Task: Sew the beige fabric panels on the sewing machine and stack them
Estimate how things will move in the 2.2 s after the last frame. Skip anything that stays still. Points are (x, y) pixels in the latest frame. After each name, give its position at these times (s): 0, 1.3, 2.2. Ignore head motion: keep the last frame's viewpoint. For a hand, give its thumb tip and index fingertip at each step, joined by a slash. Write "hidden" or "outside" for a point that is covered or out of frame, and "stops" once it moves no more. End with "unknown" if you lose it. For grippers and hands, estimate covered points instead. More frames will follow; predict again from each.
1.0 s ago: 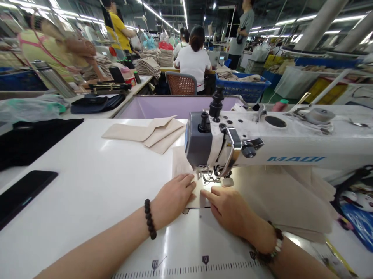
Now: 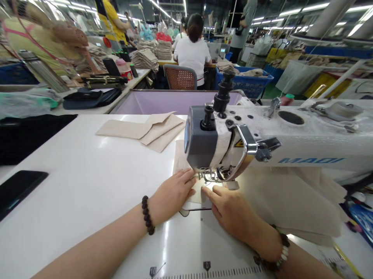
beige fabric panel: (188, 172) (185, 156) (163, 196)
left hand: (195, 189)/(198, 183) (196, 183)/(198, 185) (198, 208)/(199, 212)
right hand: (212, 198)/(202, 191) (214, 197)/(202, 187) (214, 209)/(205, 209)

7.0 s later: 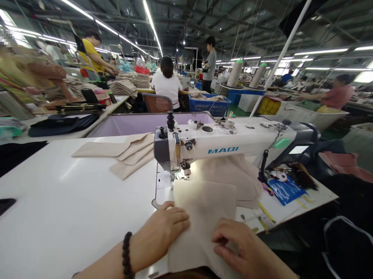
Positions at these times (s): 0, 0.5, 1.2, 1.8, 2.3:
beige fabric panel: (203, 225) (158, 220) (149, 227) stops
left hand: (179, 228)/(193, 229) (124, 238)/(136, 232) (109, 240)/(110, 218) (106, 245)/(115, 232) (107, 247)/(117, 236)
right hand: (219, 252)/(213, 249) (186, 229)/(180, 226) (175, 224)/(173, 219) stops

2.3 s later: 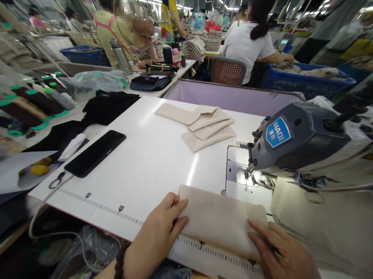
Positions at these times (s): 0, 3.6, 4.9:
beige fabric panel: (221, 221) (222, 190) (237, 169)
left hand: (184, 214)/(190, 207) (223, 204)/(226, 182) (250, 185)/(241, 174)
right hand: (254, 238)/(248, 223) (244, 217)/(235, 204) (261, 200)/(251, 190)

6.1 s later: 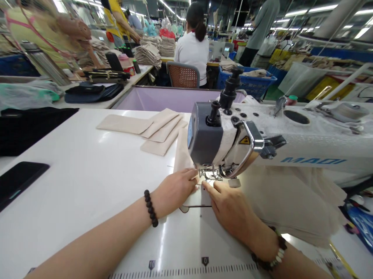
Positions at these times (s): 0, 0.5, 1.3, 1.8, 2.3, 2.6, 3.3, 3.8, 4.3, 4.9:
beige fabric panel: (188, 158) (186, 153) (162, 185) (163, 193) (166, 175) (166, 166) (164, 164) (159, 187) (168, 200) (190, 173)
left hand: (199, 187)/(197, 188) (198, 181)/(198, 179) (203, 200)/(196, 191) (195, 207)/(194, 213) (194, 188)/(200, 189) (195, 181)/(201, 176) (182, 176)/(189, 169) (134, 209)/(151, 174) (166, 216)/(174, 201) (194, 194)/(198, 182)
right hand: (214, 194)/(203, 183) (215, 193)/(203, 183) (216, 195)/(203, 185) (214, 207)/(207, 208) (215, 198)/(202, 186) (213, 196)/(202, 184) (215, 197)/(204, 190) (217, 198)/(207, 194) (216, 200)/(206, 196) (210, 201)/(202, 196)

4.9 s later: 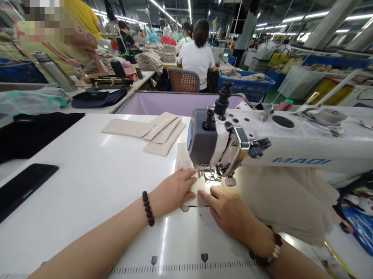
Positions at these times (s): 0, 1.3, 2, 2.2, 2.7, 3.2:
beige fabric panel: (190, 174) (189, 166) (187, 155) (188, 168) (166, 196) (168, 179)
left hand: (194, 194)/(198, 182) (197, 190)/(195, 192) (196, 179)/(198, 179) (196, 187)/(193, 183) (198, 211)/(196, 213) (193, 194)/(201, 191)
right hand: (209, 201)/(201, 196) (212, 198)/(202, 191) (212, 195)/(203, 186) (213, 197)/(201, 187) (213, 208)/(208, 211) (214, 199)/(203, 191)

